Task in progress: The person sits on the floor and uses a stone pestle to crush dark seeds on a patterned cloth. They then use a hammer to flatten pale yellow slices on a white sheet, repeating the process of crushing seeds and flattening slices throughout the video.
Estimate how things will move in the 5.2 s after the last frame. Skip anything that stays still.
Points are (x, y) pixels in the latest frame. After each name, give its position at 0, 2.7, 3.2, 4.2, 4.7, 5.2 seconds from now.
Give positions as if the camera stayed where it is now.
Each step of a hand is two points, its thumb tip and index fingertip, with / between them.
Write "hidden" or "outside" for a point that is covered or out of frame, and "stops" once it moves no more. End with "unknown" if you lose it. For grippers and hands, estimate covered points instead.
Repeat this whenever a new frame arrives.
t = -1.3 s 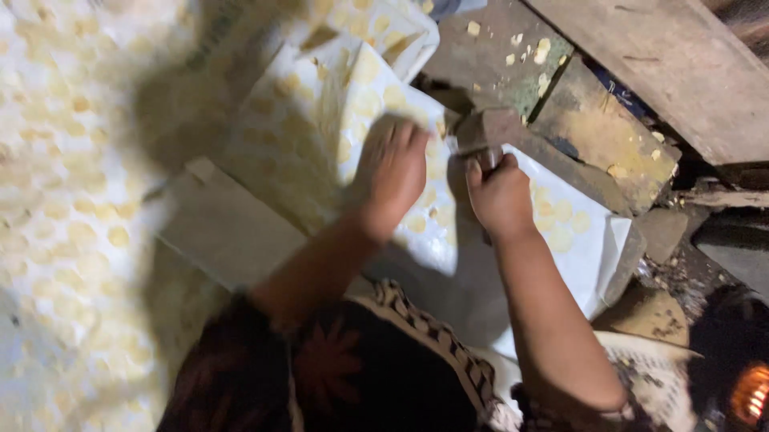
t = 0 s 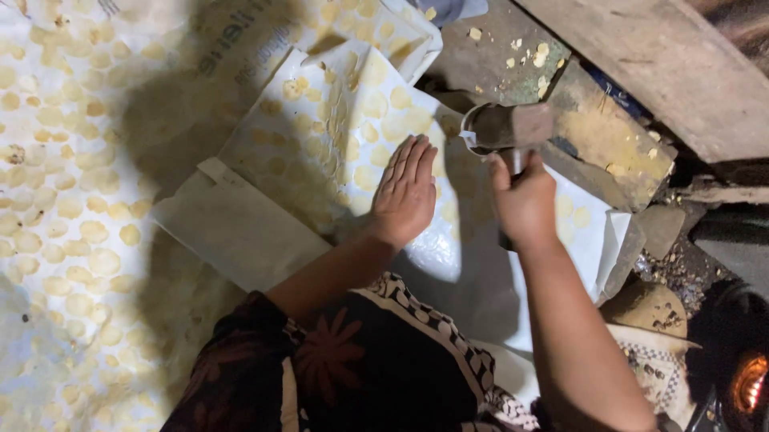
metal hammer with brown handle: (513, 142) (587, 313) stops
round grey stone pestle: hidden (543, 395) (543, 395) (543, 395) (543, 395) (522, 379)
white plastic sheet with yellow slices: (463, 198) (519, 225) stops
left hand: (431, 178)/(433, 147) (379, 236)/(394, 212) (396, 249)/(403, 219) (599, 409)/(616, 402) (576, 412)/(601, 405) (576, 401)/(586, 396)
right hand: (491, 160)/(515, 166) outside outside outside outside/(617, 431) outside

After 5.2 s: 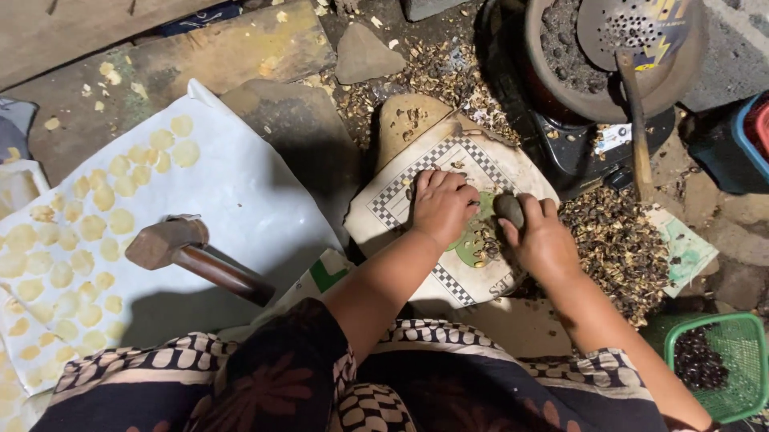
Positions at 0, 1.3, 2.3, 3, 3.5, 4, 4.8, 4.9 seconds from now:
round grey stone pestle: (508, 209) (517, 197) (494, 188) (493, 196) (485, 179) (483, 185) (476, 179) (473, 169)
left hand: (475, 212)/(475, 200) (460, 204)/(463, 191) (453, 199)/(455, 183) (458, 199)/(458, 188) (448, 199)/(447, 187) (449, 200)/(445, 185) (443, 190)/(440, 182) (442, 191)/(438, 179)
right hand: (505, 225)/(521, 197) (510, 199)/(529, 188) (490, 208)/(499, 180) (486, 211)/(492, 184) (485, 191)/(492, 166) (472, 200)/(484, 172) (471, 200)/(478, 173) (464, 190)/(475, 160)

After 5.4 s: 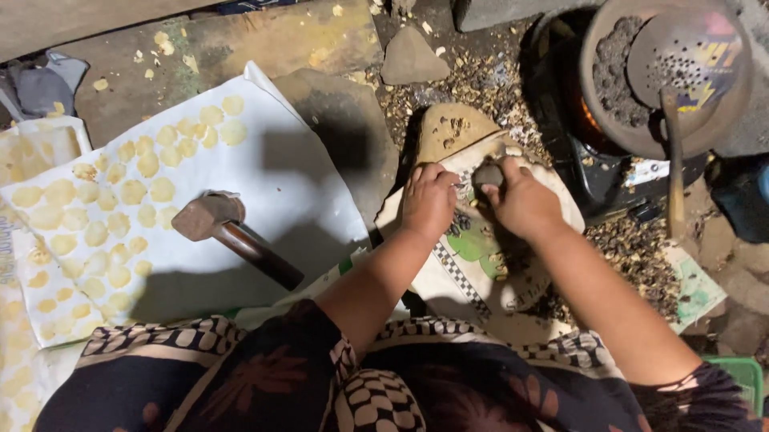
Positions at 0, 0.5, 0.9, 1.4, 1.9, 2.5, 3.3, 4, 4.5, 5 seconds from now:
round grey stone pestle: (488, 178) (492, 183) (485, 190) (478, 181) (481, 197) (475, 182) (478, 177) (456, 184) (470, 187) (556, 201)
left hand: (453, 196)/(455, 187) (464, 199)/(462, 186) (455, 196)/(458, 186) (452, 200)/(455, 184) (460, 199)/(457, 190) (458, 200)/(448, 190) (445, 196)/(449, 189) (432, 190)/(441, 180) (431, 189)/(442, 185) (455, 193)/(457, 193)
right hand: (488, 196)/(500, 177) (492, 204)/(505, 177) (488, 204)/(499, 185) (480, 193)/(491, 166) (486, 214)/(492, 190) (480, 202)/(486, 180) (486, 195)/(485, 168) (462, 203)/(464, 173) (475, 208)/(480, 182) (551, 213)/(568, 193)

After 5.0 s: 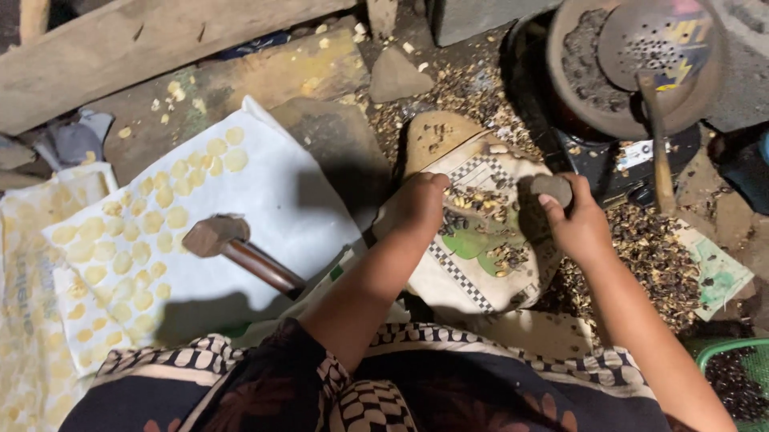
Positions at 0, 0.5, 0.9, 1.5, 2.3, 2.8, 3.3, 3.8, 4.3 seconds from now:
round grey stone pestle: (549, 190) (499, 174) (494, 171) (555, 209) (562, 222) (567, 230) stops
handful of pale seed kernels: (481, 199) (481, 199) (481, 199) (481, 199) (502, 197) (487, 208) hidden hidden hidden
left hand: (445, 191)/(449, 191) (456, 183)/(464, 162) (444, 190)/(450, 171) (469, 200)/(476, 196) (464, 205)/(467, 199) (448, 200)/(453, 204) (464, 209)/(466, 208) (445, 192)/(451, 194) (449, 192)/(450, 193)
right hand: (540, 200)/(557, 179) (499, 191)/(508, 161) (495, 188)/(506, 169) (543, 224)/(557, 190) (502, 203)/(506, 196) (486, 210)/(488, 202) (496, 206)/(495, 199) (488, 198)/(490, 195) (475, 205)/(470, 197)

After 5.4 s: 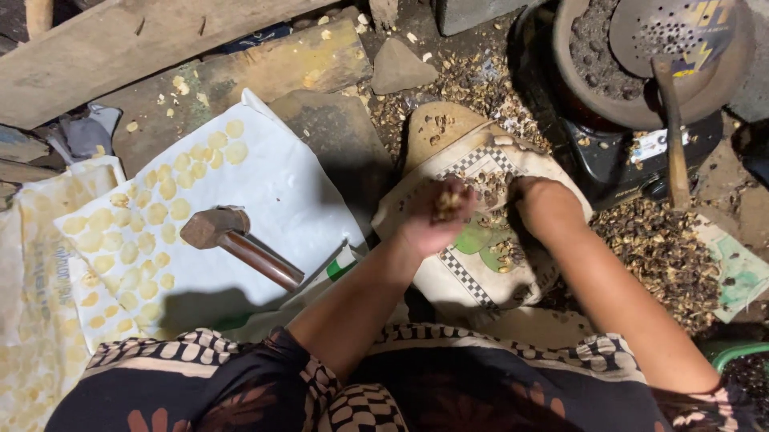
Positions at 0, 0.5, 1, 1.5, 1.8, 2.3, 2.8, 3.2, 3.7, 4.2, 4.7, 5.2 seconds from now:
metal hammer with brown handle: (234, 241) (234, 241) (234, 241) (234, 241) (234, 241) (234, 241) (263, 278) (328, 191) (314, 145) (283, 131) (302, 141) (269, 159)
white plastic sheet with yellow slices: (214, 218) (214, 218) (214, 218) (214, 218) (214, 218) (214, 218) (214, 218) (273, 212) (250, 209) (257, 213) (256, 200) (249, 206)
handful of pale seed kernels: (448, 202) (404, 164) (431, 182) (415, 174) (409, 174) (442, 185) (165, 176) hidden hidden hidden hidden hidden
left hand: (451, 176)/(454, 186) (398, 141)/(405, 141) (440, 171)/(441, 177) (416, 151)/(420, 152) (410, 144)/(420, 142) (425, 164)/(435, 176) (131, 159)/(147, 143) (320, 161)/(320, 158) (295, 165)/(290, 162) (294, 164)/(286, 162) (283, 171)/(271, 167) (259, 179)/(253, 180)
right hand: (524, 201)/(524, 192) (476, 211)/(491, 214) (500, 202)/(507, 206) (481, 204)/(481, 192) (445, 203)/(439, 196) (461, 195)/(468, 158) (277, 287)/(302, 268) (329, 197)/(357, 186) (324, 160)/(345, 145) (286, 145)/(312, 130) (314, 157)/(335, 144) (280, 164)/(295, 146)

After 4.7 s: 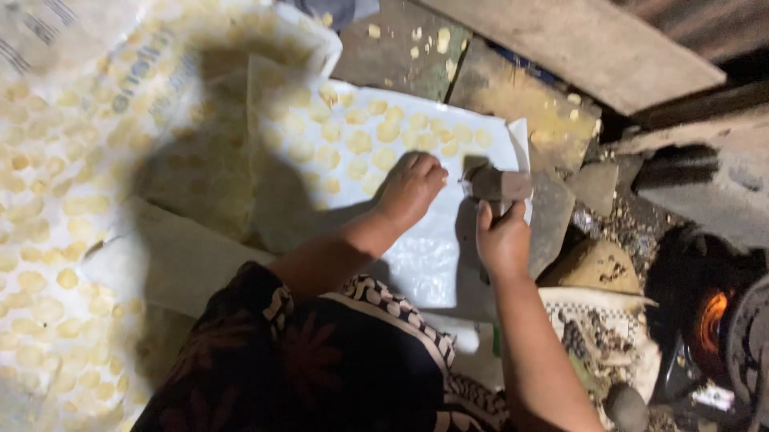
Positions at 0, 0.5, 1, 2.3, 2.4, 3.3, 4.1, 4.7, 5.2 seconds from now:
metal hammer with brown handle: (499, 196) (480, 190) (544, 175) (455, 153) (465, 149) (437, 152) (438, 158) (449, 146) (458, 229)
white plastic sheet with yellow slices: (390, 180) (388, 183) (387, 185) (398, 169) (402, 175) (401, 164) (406, 164) (404, 153) (404, 166)
left hand: (444, 189)/(445, 179) (429, 179)/(426, 176) (432, 169)/(433, 167) (396, 170)/(399, 161) (403, 162)/(407, 144) (382, 172)/(380, 164) (385, 173)/(377, 166) (371, 161)/(371, 156) (362, 159)/(365, 155)
right hand: (485, 210)/(505, 217) (478, 201)/(498, 199) (517, 183)/(531, 175) (441, 172)/(465, 168) (454, 164)/(469, 168) (426, 170)/(449, 167) (427, 181)/(451, 178) (430, 175)/(456, 174) (438, 242)/(466, 240)

